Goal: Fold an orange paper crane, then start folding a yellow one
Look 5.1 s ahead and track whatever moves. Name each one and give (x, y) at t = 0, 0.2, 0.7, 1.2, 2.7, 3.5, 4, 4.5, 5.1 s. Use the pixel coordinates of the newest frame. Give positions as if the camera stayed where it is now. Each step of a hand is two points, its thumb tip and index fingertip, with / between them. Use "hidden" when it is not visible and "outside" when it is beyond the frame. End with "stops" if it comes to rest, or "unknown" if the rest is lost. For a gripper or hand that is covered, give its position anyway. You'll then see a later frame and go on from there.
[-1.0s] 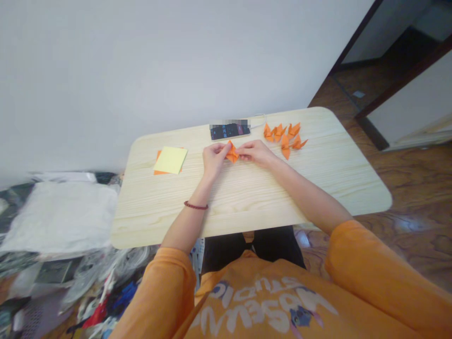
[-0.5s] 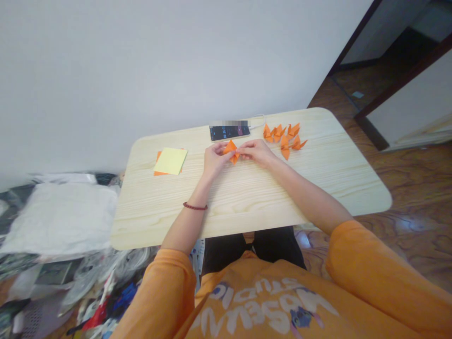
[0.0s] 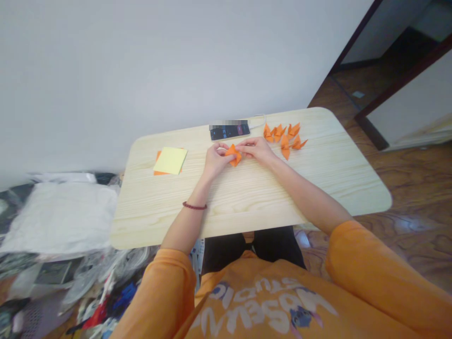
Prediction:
left hand: (237, 156)/(228, 149) (238, 157)/(229, 150) (238, 159)/(230, 150) (238, 161)/(231, 151) (239, 157)/(237, 159) (237, 153)/(233, 155) (237, 151)/(234, 152) (232, 147)/(230, 147) (233, 150)/(230, 150)

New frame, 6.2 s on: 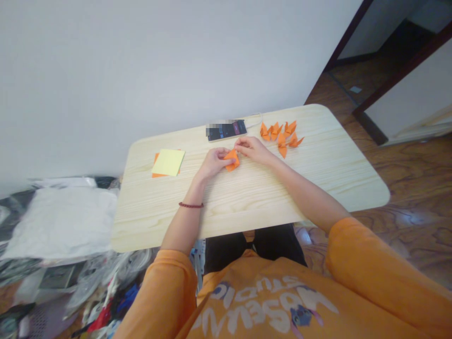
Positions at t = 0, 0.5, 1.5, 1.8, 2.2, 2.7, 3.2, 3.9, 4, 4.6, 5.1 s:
orange paper crane: (232, 159) (227, 147) (231, 149) (235, 150) (237, 150) (240, 150) (242, 152) (243, 153) (241, 151) (237, 147) (237, 150)
left hand: (237, 162)/(234, 156) (226, 144)/(222, 144) (226, 142)/(223, 137) (231, 144)/(230, 144) (235, 146)/(235, 146) (236, 147)/(237, 145) (235, 147)/(238, 148) (238, 148)/(237, 149) (236, 146)/(236, 148) (232, 144)/(231, 143) (235, 146)/(234, 147)
right hand: (235, 148)/(237, 150) (231, 142)/(237, 145) (238, 146)/(234, 145) (239, 144)/(234, 143) (237, 143)/(232, 134) (235, 140)/(235, 139) (236, 141)/(236, 142) (234, 142)/(234, 142) (234, 141)/(233, 139) (234, 141)/(236, 138) (234, 143)/(233, 142)

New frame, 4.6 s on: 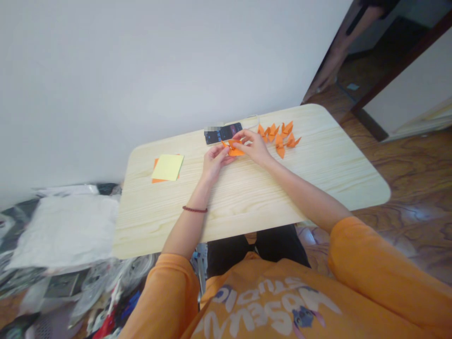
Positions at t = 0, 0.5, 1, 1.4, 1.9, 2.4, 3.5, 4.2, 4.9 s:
left hand: (230, 147)/(229, 145) (233, 149)/(232, 150) (238, 151)/(236, 154) (238, 153)/(236, 155) (238, 154)/(237, 157) stops

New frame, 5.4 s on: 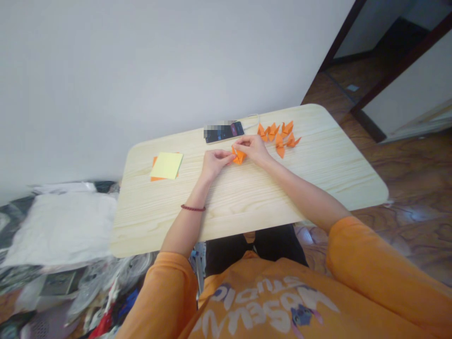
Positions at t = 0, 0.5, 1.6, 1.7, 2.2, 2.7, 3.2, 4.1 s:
left hand: (238, 156)/(234, 157) (237, 156)/(233, 156) (236, 157)/(217, 152) (236, 157)/(216, 152) (236, 157)/(218, 153) stops

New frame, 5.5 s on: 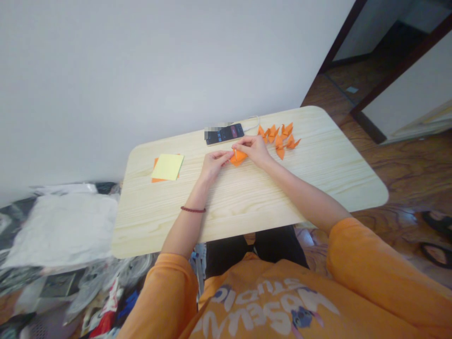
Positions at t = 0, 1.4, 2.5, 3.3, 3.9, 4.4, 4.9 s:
orange paper crane: (238, 156) (239, 153) (237, 157) (236, 157) (235, 153) (232, 148) (233, 146)
left hand: (234, 153)/(232, 154) (234, 154)/(232, 153) (233, 154)/(231, 154) (231, 154)/(229, 154) (231, 151)/(230, 149) (232, 150)/(228, 144) (233, 152)/(231, 144)
right hand: (231, 146)/(235, 148) (233, 140)/(238, 144) (241, 142)/(239, 143) (233, 147)/(233, 145) (233, 145)/(233, 136) (233, 144)/(237, 143) (236, 143)/(238, 140)

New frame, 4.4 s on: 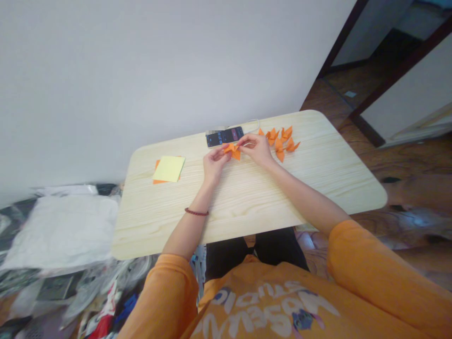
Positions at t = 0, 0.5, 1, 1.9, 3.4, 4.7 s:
left hand: (233, 153)/(229, 146) (234, 154)/(232, 146) (228, 148)/(221, 140) (232, 154)/(228, 151) stops

